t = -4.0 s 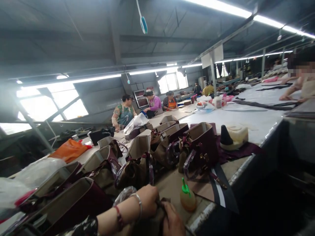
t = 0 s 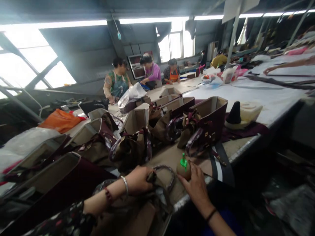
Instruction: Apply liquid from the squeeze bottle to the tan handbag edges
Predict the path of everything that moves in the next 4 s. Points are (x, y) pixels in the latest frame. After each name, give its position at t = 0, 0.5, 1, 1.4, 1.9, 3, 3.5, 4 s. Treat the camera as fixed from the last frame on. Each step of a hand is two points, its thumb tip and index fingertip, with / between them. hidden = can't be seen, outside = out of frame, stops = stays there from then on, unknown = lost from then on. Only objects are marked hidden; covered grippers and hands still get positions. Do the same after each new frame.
tan handbag with plastic-wrapped handles: (145, 213) (134, 235) outside stops
squeeze bottle with green nozzle: (184, 169) (207, 217) outside (216, 228) (214, 231) (213, 233) outside outside
left hand: (151, 189)/(152, 187) (157, 183)/(154, 182) (159, 180)/(158, 178) (160, 179)/(159, 177) stops
right hand: (180, 174)/(188, 163) (199, 226)/(201, 203) outside/(210, 223) (208, 234)/(201, 207) (202, 229)/(197, 212) (201, 228)/(199, 223) outside outside/(195, 231)

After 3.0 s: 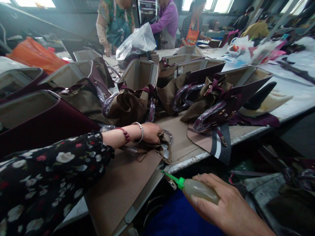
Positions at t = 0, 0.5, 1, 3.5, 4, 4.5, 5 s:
tan handbag with plastic-wrapped handles: (127, 185) (128, 185) (127, 186) (129, 187) (130, 184) (136, 172) (152, 159)
squeeze bottle with green nozzle: (198, 191) (195, 197) (195, 196) hidden (185, 215) (193, 224) (193, 206)
left hand: (160, 143)/(159, 140) (160, 143)/(159, 141) (161, 143)/(159, 140) (158, 144)/(156, 141) (159, 143)/(156, 142) (156, 128)/(153, 129) (152, 126)/(150, 124)
right hand: (196, 190)/(193, 185) (192, 200)/(188, 194) (191, 201)/(186, 189) unknown

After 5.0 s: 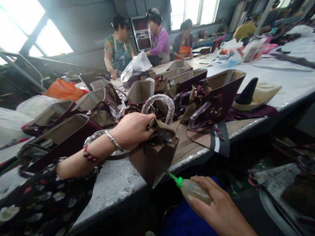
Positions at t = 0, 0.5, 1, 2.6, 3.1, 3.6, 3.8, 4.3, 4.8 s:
tan handbag with plastic-wrapped handles: (154, 152) (151, 154) (154, 147) hidden hidden (140, 162) (140, 163) (138, 161) (135, 162)
squeeze bottle with green nozzle: (194, 191) (189, 183) (193, 183) (191, 184) (191, 187) (188, 187) (187, 191) (193, 182) (188, 193)
left hand: (151, 128)/(149, 127) (143, 139)/(143, 139) (143, 134)/(143, 135) unknown
right hand: (193, 194)/(189, 181) (187, 187)/(185, 177) (191, 187)/(188, 177) (189, 189)/(185, 178) (189, 189)/(186, 178) (186, 191)/(183, 179) (185, 196)/(181, 184) (190, 185)/(188, 175) (187, 195)/(183, 184)

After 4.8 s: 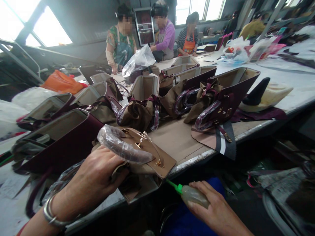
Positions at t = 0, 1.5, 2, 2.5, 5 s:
tan handbag with plastic-wrapped handles: (142, 164) hidden hidden (140, 167) (137, 171)
squeeze bottle with green nozzle: (193, 196) (189, 201) (190, 196) (187, 213) outside
right hand: (192, 198)/(188, 186) (191, 205)/(188, 200) (191, 203)/(189, 197) (190, 219)/(186, 212) outside/(171, 230)

